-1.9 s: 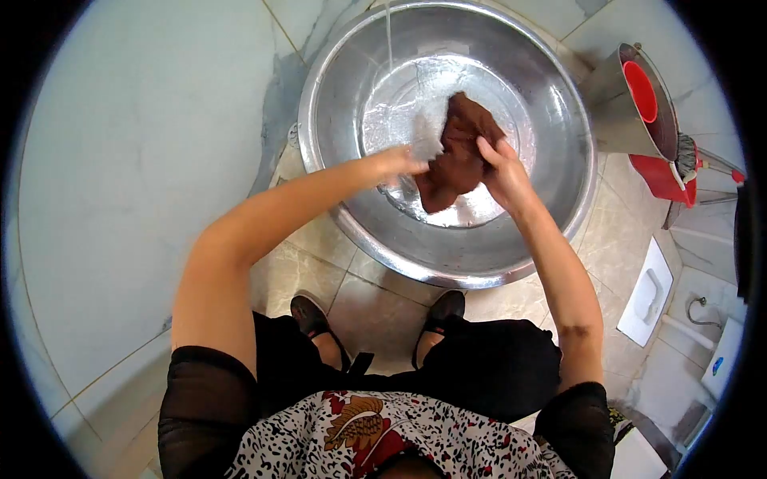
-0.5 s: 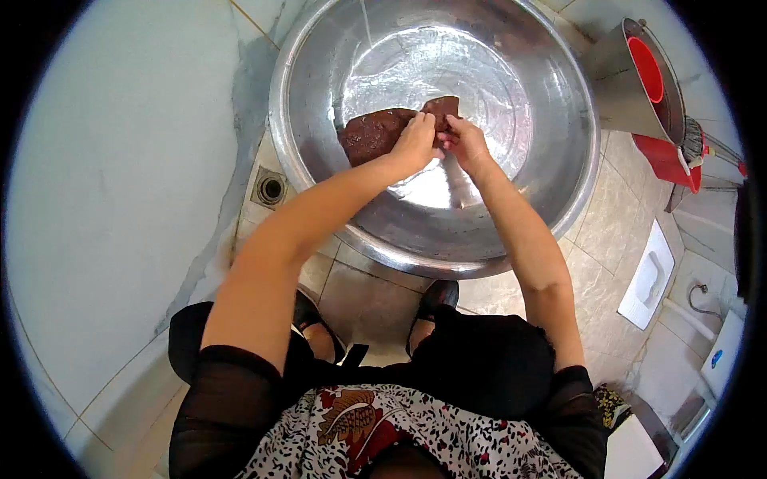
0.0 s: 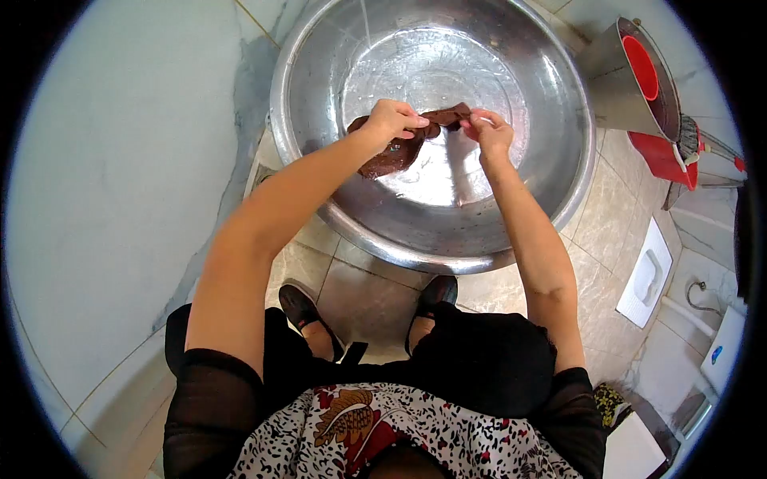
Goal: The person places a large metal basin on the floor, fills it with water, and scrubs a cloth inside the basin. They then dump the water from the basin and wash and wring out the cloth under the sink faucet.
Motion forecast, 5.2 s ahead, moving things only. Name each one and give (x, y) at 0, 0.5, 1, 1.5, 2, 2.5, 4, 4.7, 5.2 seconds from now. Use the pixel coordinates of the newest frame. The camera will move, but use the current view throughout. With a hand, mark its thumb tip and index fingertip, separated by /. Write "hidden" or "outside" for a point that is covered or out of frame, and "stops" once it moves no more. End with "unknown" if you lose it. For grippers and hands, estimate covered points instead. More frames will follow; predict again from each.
brown cloth: (405, 141) (440, 113) (411, 113) (419, 109) (461, 134) (436, 148) (462, 155) (432, 117) (455, 129)
left hand: (426, 122)/(419, 124) (375, 76)/(372, 80) (361, 72)/(349, 55) (410, 163)/(408, 147) (475, 147)/(464, 142) (408, 107)/(395, 98) (516, 174)/(506, 170) (408, 102)/(398, 85) (489, 142)/(479, 139)
right hand: (471, 116)/(471, 111) (554, 101)/(553, 94) (519, 93)/(524, 86) (448, 134)/(451, 134) (485, 131)/(461, 134) (475, 127)/(464, 125) (495, 139)/(469, 132) (480, 137)/(482, 137) (468, 123)/(447, 120)

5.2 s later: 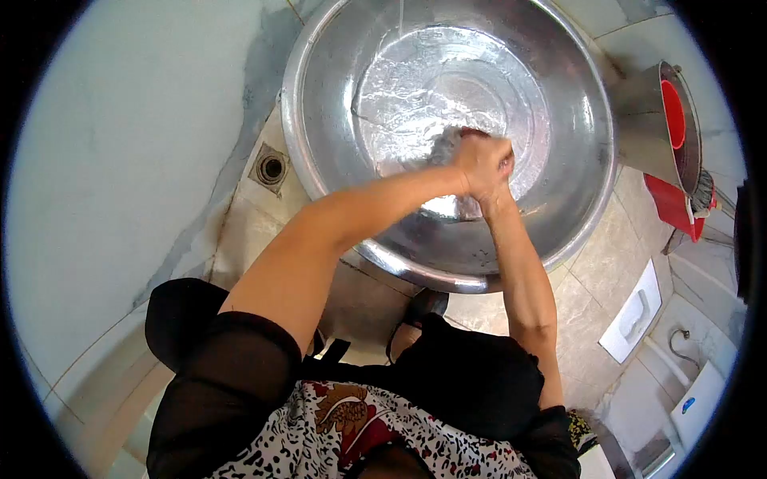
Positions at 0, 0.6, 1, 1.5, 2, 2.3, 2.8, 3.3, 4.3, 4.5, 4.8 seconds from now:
brown cloth: (477, 140) (468, 135) (462, 198) (481, 64) (446, 63) (444, 68) (430, 144) (443, 86) (473, 163) (463, 142) (443, 143)
left hand: (511, 162)/(500, 156) (470, 114)/(472, 98) (500, 164)/(490, 164) (448, 27)/(450, 20) (395, 83)/(407, 63) (395, 96)/(402, 89) (369, 163)/(373, 156) (423, 89)/(435, 37) (454, 165)/(470, 163) (464, 115)/(468, 121) (441, 86)/(471, 123)
right hand: (491, 137)/(470, 128) (509, 138)/(505, 136) (477, 154)/(458, 148) (582, 47)/(563, 45) (481, 100)/(498, 83) (465, 123)/(469, 97) (474, 199)/(478, 196) (500, 103)/(504, 98) (493, 134)/(456, 140) (493, 126)/(449, 132) (465, 147)/(439, 129)

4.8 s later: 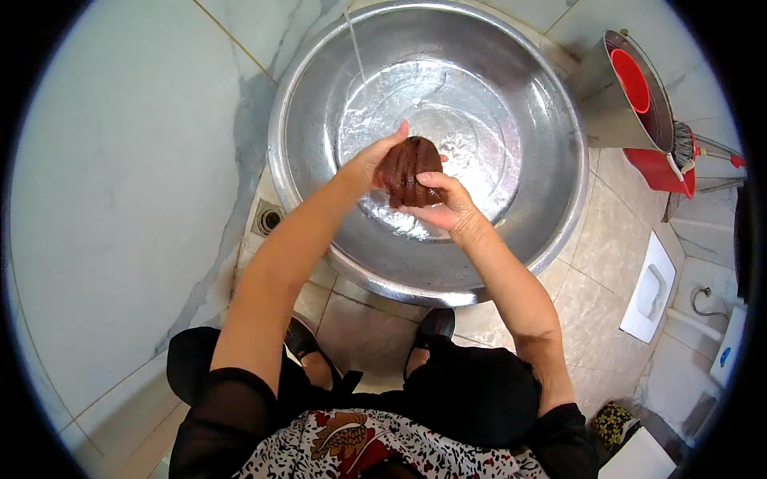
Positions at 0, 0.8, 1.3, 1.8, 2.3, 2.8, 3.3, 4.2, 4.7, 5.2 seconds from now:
brown cloth: (411, 171) (414, 166) (426, 171) (412, 199) (410, 196) (407, 174) (422, 80) (428, 100) (589, 215) (555, 237)
left hand: (401, 121)/(436, 148) (425, 132)/(424, 146) (424, 149)/(410, 146) (408, 202)/(429, 176) (406, 202)/(407, 196) (410, 182)/(401, 177) (362, 21)/outside unknown
right hand: (426, 170)/(405, 160) (402, 190)/(409, 183) (416, 195)/(424, 197) (408, 220)/(411, 216) (415, 203)/(419, 194) (414, 177)/(419, 166) (414, 103)/(431, 91) (408, 135)/(425, 92) (565, 223)/(587, 212) (534, 251)/(539, 250)

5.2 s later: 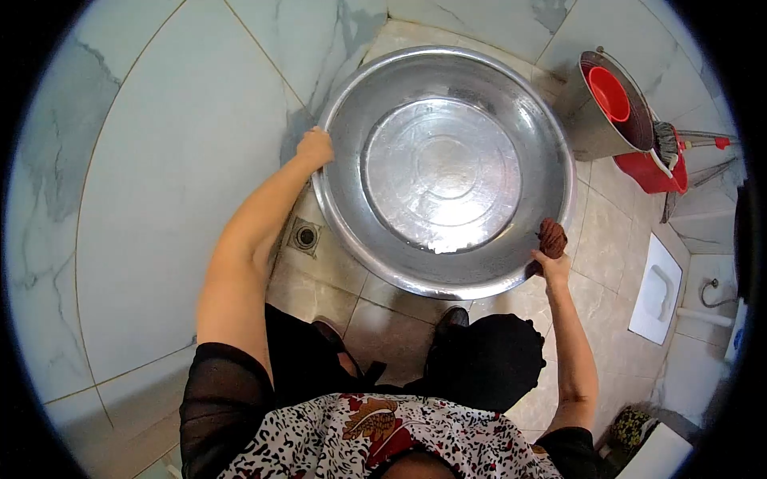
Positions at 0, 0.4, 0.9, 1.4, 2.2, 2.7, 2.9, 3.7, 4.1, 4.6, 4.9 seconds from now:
brown cloth: (551, 238) (595, 209) (605, 192) (583, 224) (609, 196) (609, 179) (606, 174) (589, 167) (548, 162) (422, 205) (415, 206)
large metal basin: (442, 172) (460, 169) (464, 160) (461, 175) (460, 173) (477, 180) (475, 181) (466, 183) (466, 183) (503, 192) (503, 192)
left hand: (330, 152)/(313, 135) (341, 181)/(323, 176) (345, 190)/(328, 188) (344, 175)/(329, 170) (328, 134)/(320, 131) (354, 204)/(347, 204) (366, 227)/(356, 226) (356, 121)/(334, 114) (355, 116)/(342, 105) (375, 250)/(365, 243) (423, 189)/(413, 176)
right hand: (535, 252)/(539, 252) (578, 222)/(584, 224) (586, 209)/(594, 207) (570, 240)/(576, 237) (594, 214)/(597, 215) (599, 201)/(605, 197) (595, 194)/(601, 192) (578, 183)/(581, 185) (539, 179)/(554, 170) (408, 223)/(429, 206) (403, 227)/(427, 212)

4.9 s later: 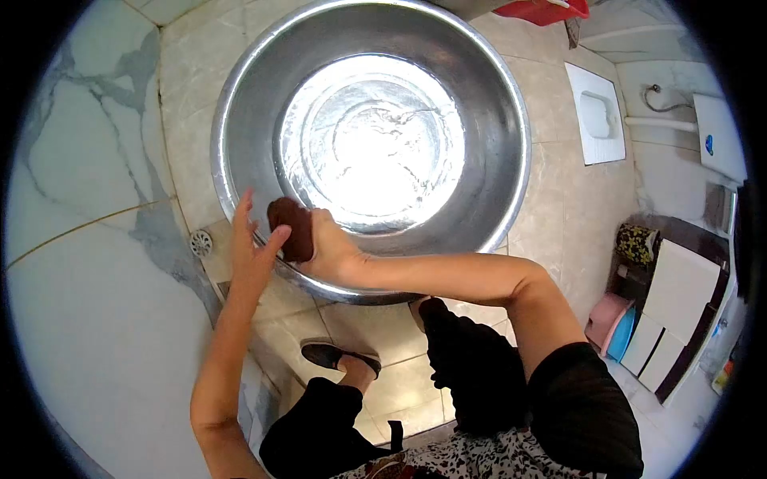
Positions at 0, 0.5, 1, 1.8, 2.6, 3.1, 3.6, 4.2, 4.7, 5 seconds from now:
brown cloth: (291, 229) (206, 252) (269, 252) (440, 227) (585, 137) (598, 93) (582, 64) (570, 56) (631, 61) (627, 50)
large metal basin: (372, 147) (377, 151) (427, 160) (543, 161) (625, 149) (629, 142) (629, 132) (623, 144) (653, 152) (653, 149)
left hand: (282, 222)/(266, 211) (210, 218)/(196, 191) (285, 220)/(274, 210) (452, 188)/(431, 184) (600, 113)/(582, 99) (608, 73)/(590, 68) (591, 52)/(573, 56) (577, 53)/(559, 39) (630, 56)/(616, 43) (629, 51)/(617, 38)
right hand: (295, 261)/(308, 222) (284, 270)/(291, 228) (379, 307)/(371, 270) (537, 291)/(528, 272) (614, 251)/(609, 246) (611, 250)/(609, 239) (624, 247)/(617, 240) (620, 234)/(618, 253) (640, 230)/(637, 244) (650, 219)/(646, 230)

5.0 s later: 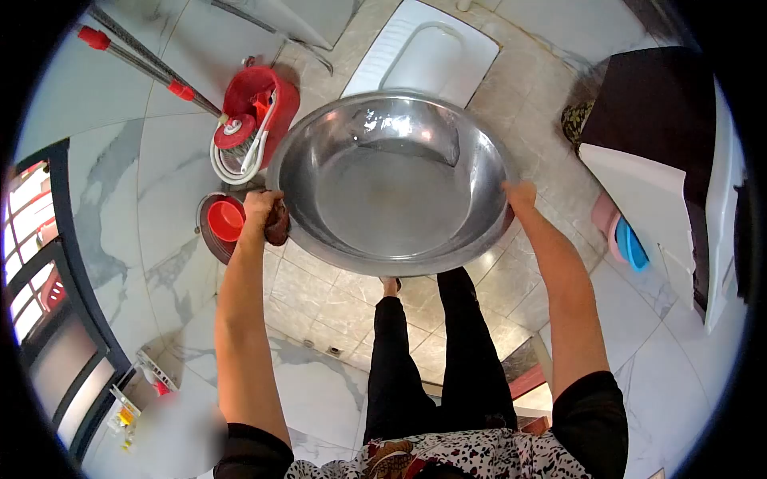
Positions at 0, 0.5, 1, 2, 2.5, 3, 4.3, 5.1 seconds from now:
brown cloth: (276, 222) (264, 177) (245, 95) outside (219, 196) (292, 407) (348, 361) (330, 392)
large metal basin: (393, 183) (395, 151) (395, 124) (394, 109) (357, 198) (323, 356) (297, 322) (264, 385)
left hand: (280, 193)/(271, 197) (271, 146)/(261, 152) (263, 80)/(254, 85) outside (230, 178)/(228, 177) (281, 390)/(285, 392) (338, 357)/(336, 358) (316, 391)/(322, 387)
right hand: (503, 183)/(515, 189) (507, 162)/(519, 163) (500, 148)/(508, 155) (475, 185)/(482, 193) (488, 190)/(499, 190) (413, 238)/(425, 223) (296, 269)/(300, 257) (246, 384)/(240, 379)

